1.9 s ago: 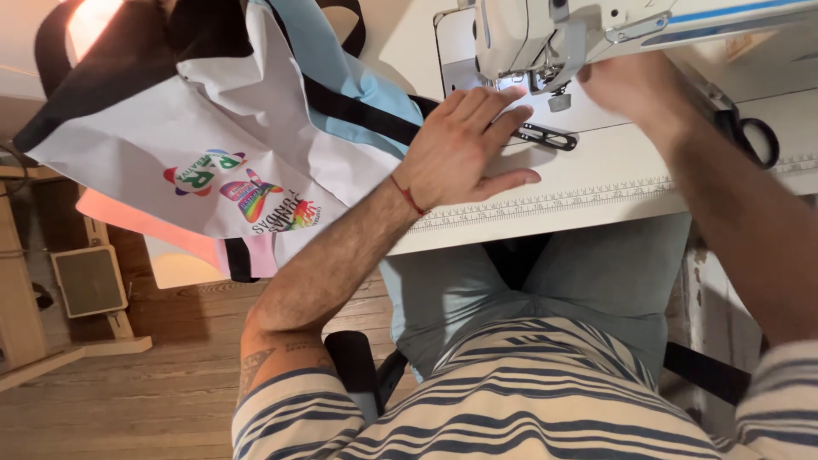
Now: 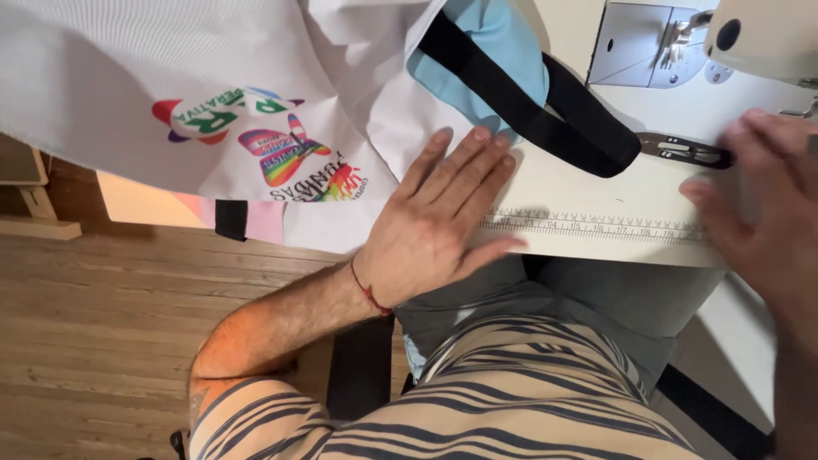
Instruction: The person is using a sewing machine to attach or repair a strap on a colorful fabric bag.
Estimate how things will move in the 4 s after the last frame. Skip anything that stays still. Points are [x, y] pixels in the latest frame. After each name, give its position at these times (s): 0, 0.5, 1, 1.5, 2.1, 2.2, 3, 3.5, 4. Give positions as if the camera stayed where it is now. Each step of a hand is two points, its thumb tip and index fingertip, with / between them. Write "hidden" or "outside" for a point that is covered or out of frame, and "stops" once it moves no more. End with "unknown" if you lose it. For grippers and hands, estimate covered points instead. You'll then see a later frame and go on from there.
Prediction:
white, blue and pink fabric bag with black straps: [339, 109] [321, 93] [364, 170] [351, 162] [360, 151] [369, 145] [359, 147] [373, 170] [370, 166]
small black thread snips: [680, 151] [706, 167] [730, 155] [777, 132] [564, 170] [551, 170] [653, 143] [650, 152] [628, 93]
left hand: [517, 238]/[511, 152] [491, 123]/[478, 109] [400, 147]/[385, 180] [315, 132]/[338, 168] [326, 163]/[345, 197] [321, 162]/[348, 191] [321, 162]/[342, 188] [355, 197]/[365, 230] [293, 161]/[320, 180]
right hand: [695, 185]/[743, 129] [693, 180]/[716, 162] [577, 92]/[659, 130] outside/[753, 109] [596, 126]/[558, 181] [573, 135]/[543, 193] [677, 101]/[626, 156] [525, 178]/[594, 184] [528, 139]/[579, 134]

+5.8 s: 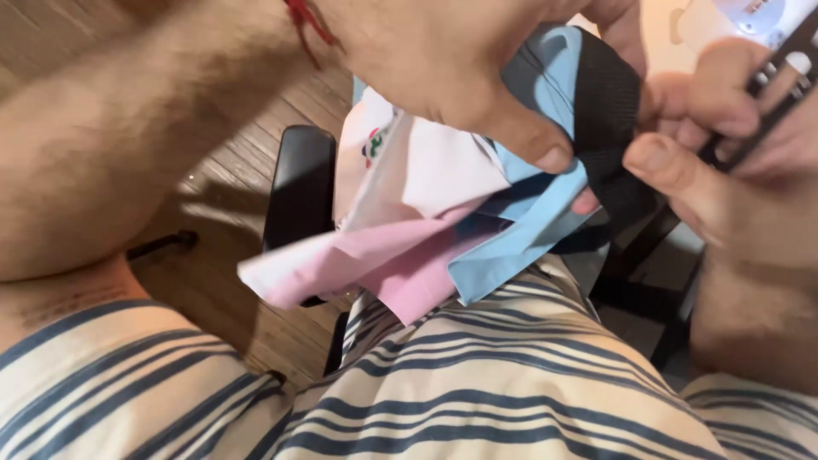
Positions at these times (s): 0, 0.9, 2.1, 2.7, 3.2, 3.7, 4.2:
white, blue and pink fabric bag with black straps: [467, 185] [503, 169] [569, 128] [562, 136] [558, 134] [550, 142] [566, 211]
small black thread snips: [773, 92] [736, 125] [693, 228] [671, 207] [675, 248] [797, 259] outside
left hand: [552, 175]/[613, 76] [562, 198]/[573, 169] [618, 208]/[627, 185] [624, 221]/[633, 195] [632, 207]/[639, 192] [632, 204]/[629, 195] [542, 248]/[538, 234]
right hand: [635, 156]/[708, 140] [657, 158]/[706, 134] [638, 297]/[615, 324] [619, 286]/[606, 320] [656, 312]/[617, 323] [678, 327]/[713, 313] [807, 244]/outside

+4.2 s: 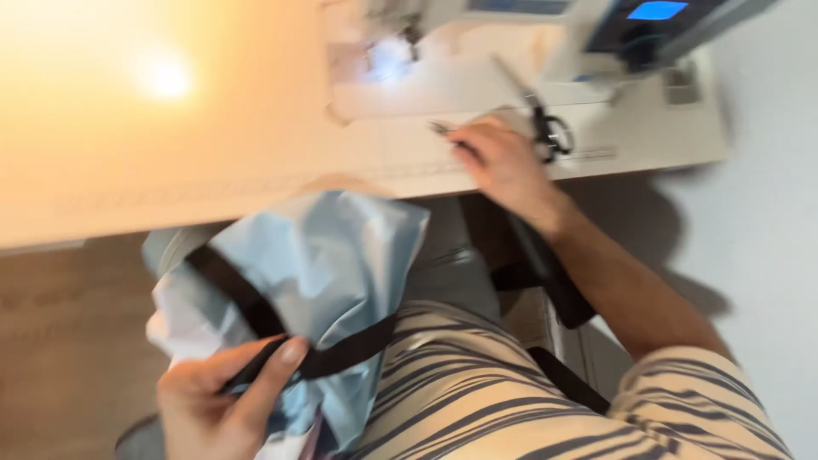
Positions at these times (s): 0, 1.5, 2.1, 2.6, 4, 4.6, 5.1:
white, blue and pink fabric bag with black straps: [288, 313] [239, 294] [212, 281] [210, 280] [207, 269] [254, 253] [244, 251]
small black thread snips: [460, 143] [312, 119] hidden hidden hidden hidden hidden
green seam ripper: hidden hidden [360, 286] [347, 298] [296, 169] [314, 161] [304, 164]
left hand: [294, 351]/[291, 341] [282, 274]/[298, 272] [269, 267]/[280, 260] [270, 265]/[278, 256] [263, 256]/[272, 254] [319, 289]/[299, 272] [286, 282]/[232, 234]
right hand: [456, 153]/[454, 140] [487, 165]/[471, 167] [360, 296]/[350, 271] [356, 322]/[350, 290] [325, 241]/[307, 194] [340, 235]/[340, 193] [332, 231]/[336, 192]

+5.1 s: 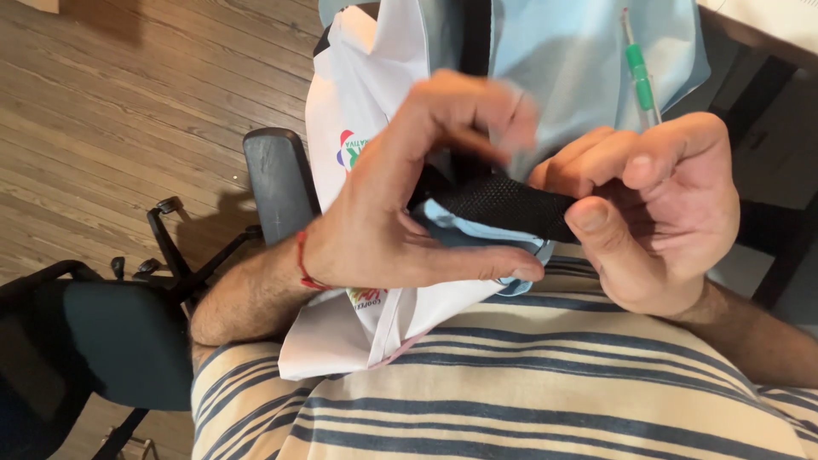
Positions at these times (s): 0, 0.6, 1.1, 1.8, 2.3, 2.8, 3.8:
white, blue and pink fabric bag with black straps: [473, 153] [454, 127] [417, 123] [398, 127] [392, 128] [388, 131] [379, 140]
green seam ripper: [640, 82] [659, 70] [643, 244] [588, 279] [542, 272] [566, 278] [557, 281]
left hand: [518, 271]/[497, 144] [534, 181]/[527, 163] [503, 186]/[493, 163] [500, 203]/[491, 179] [498, 193]/[489, 172] [494, 187]/[481, 175] [503, 187]/[469, 184]
right hand: [581, 201]/[638, 158] [698, 155]/[689, 54] [621, 257]/[671, 253] [555, 288]/[609, 257] [540, 339]/[572, 277] [533, 297]/[598, 275] [529, 282]/[570, 270]

